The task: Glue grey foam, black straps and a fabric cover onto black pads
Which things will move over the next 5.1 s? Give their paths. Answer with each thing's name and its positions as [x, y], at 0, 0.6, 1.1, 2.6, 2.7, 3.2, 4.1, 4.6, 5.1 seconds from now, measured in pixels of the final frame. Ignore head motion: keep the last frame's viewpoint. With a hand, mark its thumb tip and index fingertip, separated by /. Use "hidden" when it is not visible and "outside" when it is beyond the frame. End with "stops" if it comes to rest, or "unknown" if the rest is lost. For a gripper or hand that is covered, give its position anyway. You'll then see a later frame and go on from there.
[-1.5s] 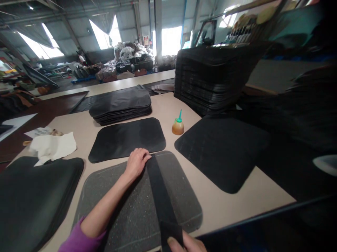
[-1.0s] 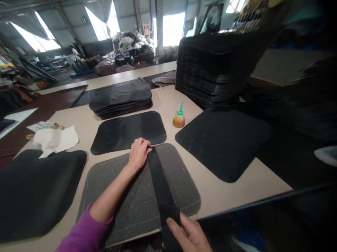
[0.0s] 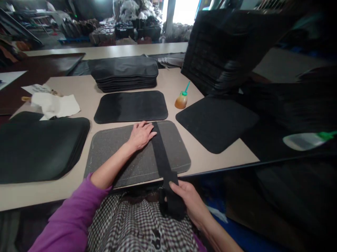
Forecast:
black strap: [173, 196] [148, 186] [115, 167] [110, 159] [112, 160] [119, 151] stops
black fabric cover: [217, 122] [217, 122] [217, 122] [217, 122] [217, 122] [217, 122] [218, 121] [231, 129] [202, 153]
left hand: [156, 133]/[154, 128] [145, 163]/[147, 164] [109, 133]/[111, 136] [114, 138]/[114, 135] [114, 139]/[115, 135] [113, 133]/[111, 129] [185, 149]/[187, 146] [204, 141]/[201, 142] [196, 148]/[191, 143]
right hand: [171, 181]/[166, 190] [147, 175]/[141, 172] [122, 177]/[120, 169] [113, 181]/[112, 183] [115, 184]/[114, 186] [185, 153]/[179, 144] [218, 149]/[217, 152] [229, 163]/[232, 170] [246, 134]/[251, 133]

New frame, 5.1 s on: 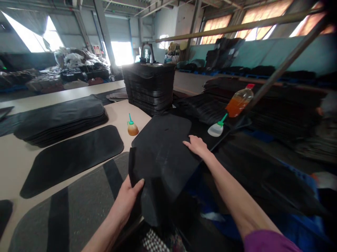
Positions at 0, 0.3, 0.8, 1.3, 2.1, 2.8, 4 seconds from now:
black fabric cover: [163, 172] [160, 166] [131, 185] [88, 223] [93, 210] [96, 208] [101, 210]
left hand: [145, 177]/[144, 170] [139, 180]/[138, 170] [67, 213]/[72, 200] outside outside/[18, 247] outside/[23, 243] outside/[18, 247]
right hand: [184, 141]/[187, 138] [183, 142]/[188, 141] [180, 145]/[183, 140] [135, 174]/[133, 173] [130, 185]/[129, 178] [132, 186]/[133, 179] unknown

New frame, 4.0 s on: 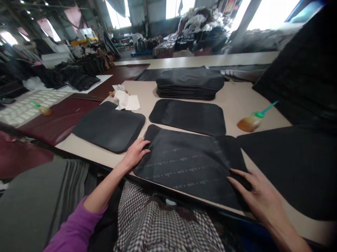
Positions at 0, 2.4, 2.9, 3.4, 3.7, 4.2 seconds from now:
left hand: [149, 149]/[150, 142] [159, 142]/[161, 133] [157, 135]/[156, 127] [156, 131]/[153, 128] [153, 135]/[148, 130] [151, 137]/[146, 133]

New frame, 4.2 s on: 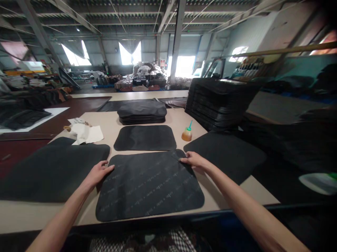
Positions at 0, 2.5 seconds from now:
black rounded pad: [53, 172] [81, 171]
left hand: [115, 167]/[110, 164] [121, 162]/[119, 159]
right hand: [179, 158]/[185, 160] [182, 184]/[177, 181]

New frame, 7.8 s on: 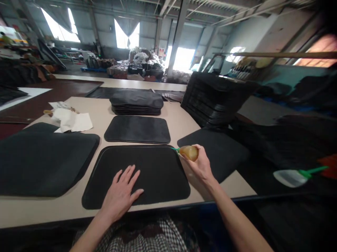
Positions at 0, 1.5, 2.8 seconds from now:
amber glue bottle with green nozzle: [189, 153] [150, 203] [226, 195]
left hand: [141, 190]/[141, 172] [97, 179]/[107, 172] [104, 179]/[107, 175]
right hand: [184, 155]/[192, 147] [147, 210]/[155, 188] [221, 197]/[225, 182]

